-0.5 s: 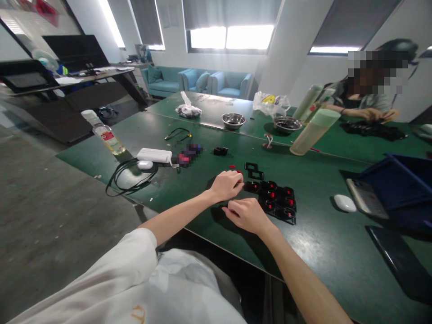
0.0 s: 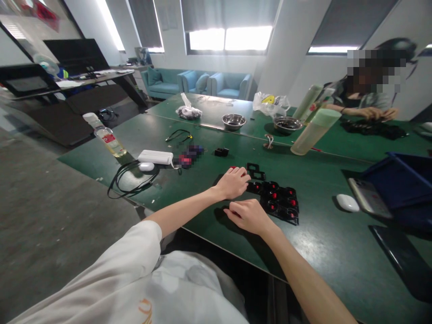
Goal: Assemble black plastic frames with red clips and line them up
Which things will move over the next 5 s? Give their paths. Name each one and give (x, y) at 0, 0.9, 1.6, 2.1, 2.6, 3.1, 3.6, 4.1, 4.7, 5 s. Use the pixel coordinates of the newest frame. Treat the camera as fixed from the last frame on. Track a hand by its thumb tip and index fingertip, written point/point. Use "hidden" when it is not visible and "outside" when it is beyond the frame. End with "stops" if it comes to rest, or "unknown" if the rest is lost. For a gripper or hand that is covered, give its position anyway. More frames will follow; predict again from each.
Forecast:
black rectangular plastic frame: (257, 176) (252, 176) (249, 175) (249, 173) (249, 172) (243, 177) (236, 188) (233, 191) (232, 196) (232, 197)
left hand: (247, 184)/(248, 181) (245, 180)/(248, 178) (246, 179)/(243, 178) (246, 177)/(243, 176) (246, 174)/(243, 175) (239, 180)/(237, 181) (229, 190)/(227, 190) (229, 193)/(226, 193) (228, 197)/(227, 197) (228, 198)/(225, 198)
right hand: (226, 209)/(235, 216) (226, 210)/(235, 217) (226, 210)/(235, 217) (225, 210)/(235, 217) (226, 210)/(234, 217) (226, 210)/(234, 216) (236, 195)/(240, 201) (236, 198)/(235, 197) (234, 200)/(234, 200) (233, 200)/(234, 200)

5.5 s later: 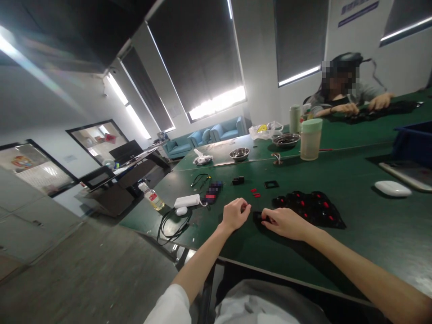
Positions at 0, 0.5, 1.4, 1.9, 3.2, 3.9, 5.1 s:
small black plastic housing: (241, 180) (241, 180) (241, 180) (241, 180) (240, 188) (239, 193) (246, 212)
left hand: (248, 206)/(246, 209) (243, 196)/(241, 199) (245, 189)/(242, 179) (246, 189)/(242, 178) (244, 189)/(242, 184) (245, 195)/(241, 188) (257, 219)/(253, 205)

